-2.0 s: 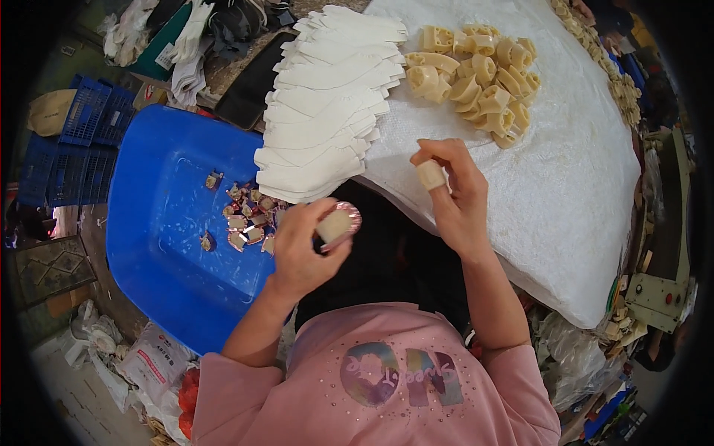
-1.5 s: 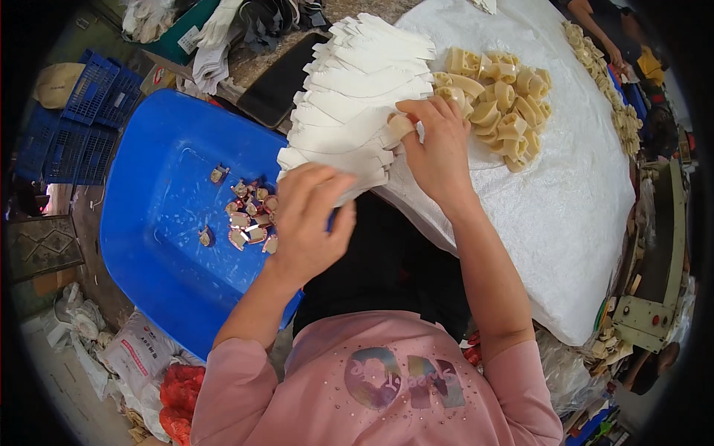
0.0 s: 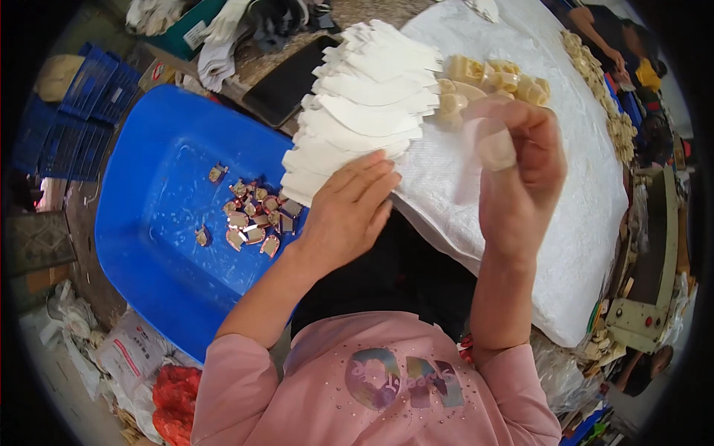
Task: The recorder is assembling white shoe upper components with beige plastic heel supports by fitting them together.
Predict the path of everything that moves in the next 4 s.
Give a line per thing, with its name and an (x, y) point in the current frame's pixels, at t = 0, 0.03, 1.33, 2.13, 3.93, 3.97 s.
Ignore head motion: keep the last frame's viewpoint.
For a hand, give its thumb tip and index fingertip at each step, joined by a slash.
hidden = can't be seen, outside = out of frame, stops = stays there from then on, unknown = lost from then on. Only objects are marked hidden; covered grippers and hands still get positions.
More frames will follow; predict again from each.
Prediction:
white strip with metallic pink face: (473, 156) (534, 163) (425, 197) (445, 215) (456, 245) (455, 245)
beige plastic heel support: hidden hidden (478, 212) (476, 251) (466, 248) (466, 248)
left hand: (387, 210)/(393, 177) (391, 216)/(394, 174) (420, 187)/(438, 178) (451, 223)/(465, 215) (454, 247)/(458, 228) (454, 248)/(457, 231)
right hand: (462, 145)/(469, 126) (491, 138)/(499, 123) (489, 226)/(493, 209) (469, 249)/(500, 241) (461, 255)/(471, 247) (460, 257)/(469, 249)

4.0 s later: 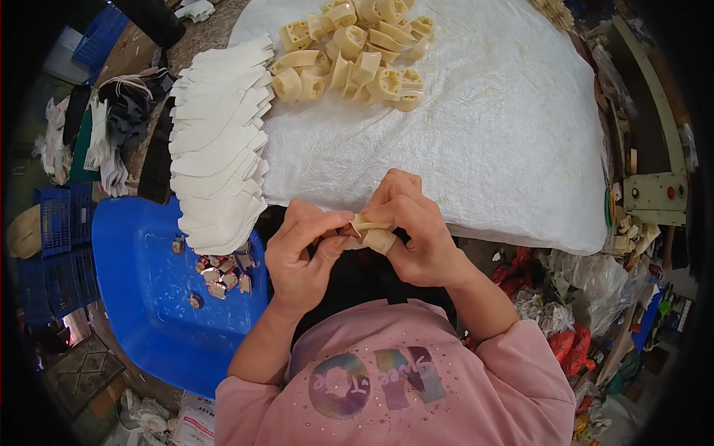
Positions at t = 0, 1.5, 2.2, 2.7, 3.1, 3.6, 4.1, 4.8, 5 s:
white strip with metallic pink face: (349, 230) (366, 214) (369, 246) (352, 214) (359, 224) (350, 228) (357, 222) (351, 221) (345, 221)
beige plastic heel support: (366, 226) (372, 227) (364, 235) (369, 225) (374, 228) (371, 221) (367, 243) (357, 236) (349, 229)
left hand: (349, 234)/(345, 214) (364, 240)/(366, 241) (360, 245)/(352, 246) (362, 221)/(355, 214) (369, 226)/(360, 217) (348, 255)/(359, 201) (344, 238)/(355, 187) (335, 225)/(339, 184) (343, 227)/(340, 179)
right hand: (371, 235)/(365, 228) (393, 225)/(373, 216) (362, 227)/(356, 207) (374, 217)/(369, 202) (370, 220)/(379, 210) (378, 242)/(372, 192) (368, 225)/(357, 204) (363, 237)/(337, 207) (363, 228)/(337, 200)

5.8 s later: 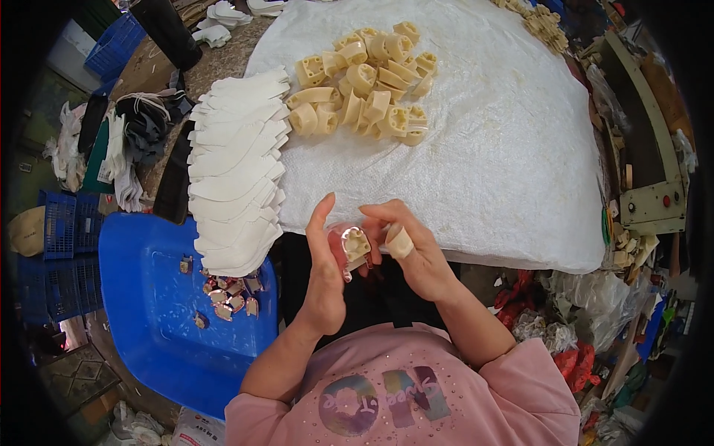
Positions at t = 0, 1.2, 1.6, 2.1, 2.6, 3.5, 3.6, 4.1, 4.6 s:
white strip with metallic pink face: (339, 245) (374, 276) (366, 233) (361, 256) (321, 268) hidden hidden hidden hidden
beige plastic heel support: (355, 245) (369, 261) (364, 254) (351, 257) (319, 270) hidden hidden hidden hidden
white strip with metallic pink face: hidden hidden hidden hidden hidden (231, 260) (232, 259) (331, 174) (335, 246)
left hand: (339, 264)/(333, 199) (391, 262)/(366, 243) (383, 250)/(357, 237) (370, 265)/(354, 244) (325, 283)/(317, 270) (213, 260)/(212, 239) (214, 260)/(213, 239) (213, 262)/(210, 239) (335, 254)/(349, 234)
right hand: (382, 236)/(361, 217) (380, 242)/(363, 242) (385, 232)/(359, 230) (373, 264)/(348, 229) (326, 279)/(327, 254) (244, 249)/(235, 246) (246, 245)/(237, 244) (341, 188)/(347, 173) (378, 221)/(368, 200)

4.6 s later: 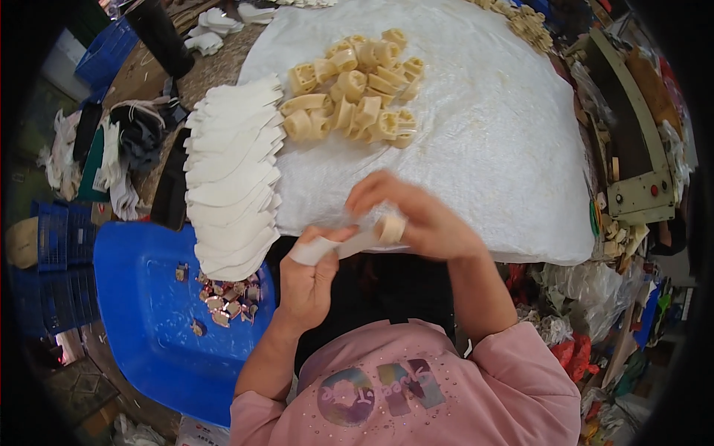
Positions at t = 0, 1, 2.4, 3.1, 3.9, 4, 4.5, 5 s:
white strip with metallic pink face: (335, 245) (320, 224) (337, 239) (356, 247) (338, 223) (339, 211) (384, 249) (375, 250)
beige plastic heel support: hidden (398, 205) (361, 237) (365, 247) (336, 238) (322, 237) (377, 262) (366, 250)
left hand: (336, 252)/(348, 233) (303, 225)/(329, 207) (321, 243)/(329, 230) (346, 254)/(346, 232) (336, 255)/(335, 255) (321, 251)/(320, 251) (367, 273)/(370, 267) (359, 261)/(354, 258)
right hand: (375, 219)/(366, 200) (404, 219)/(389, 196) (376, 246)/(375, 242) (372, 254)/(370, 247) (365, 269)/(365, 244) (366, 275)/(370, 242) (412, 250)/(392, 242) (390, 251)/(373, 245)

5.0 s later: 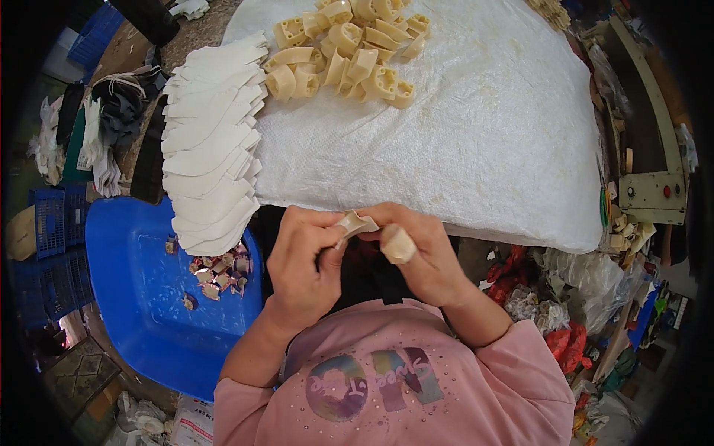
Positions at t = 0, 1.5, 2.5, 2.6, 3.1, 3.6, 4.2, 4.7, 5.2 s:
white strip with metallic pink face: (364, 224) (357, 228) (348, 224) (349, 237) (344, 219) (326, 217) (327, 209) (329, 208) (318, 205)
beige plastic heel support: (353, 224) (372, 235) (360, 245) (369, 251) (350, 235) (339, 216) (344, 217) (345, 214) (338, 213)
left hand: (345, 236)/(338, 233) (355, 225)/(345, 221) (316, 235)/(347, 181) (333, 242)/(353, 178) (324, 223)/(326, 178) (269, 202)/(321, 160) (301, 245)/(320, 163) (283, 244)/(311, 164) (307, 234)/(303, 159)
right hand: (380, 226)/(362, 219) (373, 224)/(375, 215) (364, 226)/(345, 206) (356, 218)/(347, 222) (357, 242)/(331, 209) (358, 223)/(334, 186) (335, 239)/(331, 190) (341, 233)/(329, 189) (359, 219)/(346, 169)

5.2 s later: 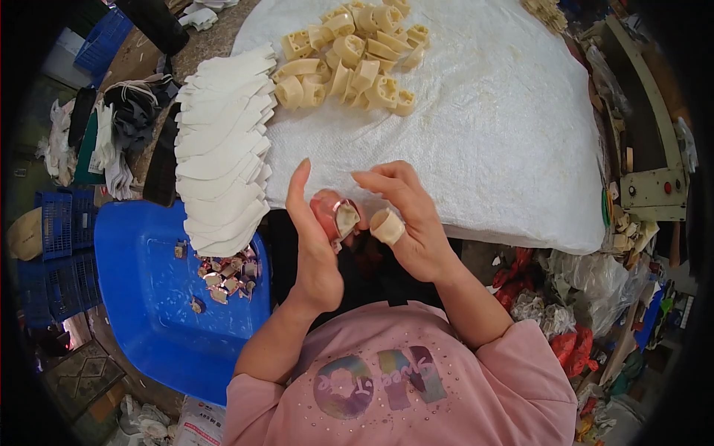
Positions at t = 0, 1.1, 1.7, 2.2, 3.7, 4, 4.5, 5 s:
white strip with metallic pink face: (327, 212) (359, 225) (359, 212) (359, 234) hidden hidden hidden hidden
beige plastic heel support: (345, 219) (364, 242) (360, 232) (355, 235) hidden hidden hidden hidden
white curved strip: hidden hidden hidden hidden (229, 234) (225, 225) (302, 234) (318, 209)
left hand: (317, 237)/(312, 169) (372, 255)/(354, 221) (381, 234)/(347, 219) (359, 245)/(353, 223) (224, 224)/(186, 204) (220, 223)/(189, 204) (308, 244)/(311, 213) (311, 207)/(335, 194)
right hand: (365, 225)/(352, 178) (380, 217)/(371, 222) (377, 213)/(356, 206) (371, 236)/(349, 208) (223, 211)/(208, 201) (235, 219)/(219, 212) (297, 245)/(282, 222) (410, 131)/(396, 105)

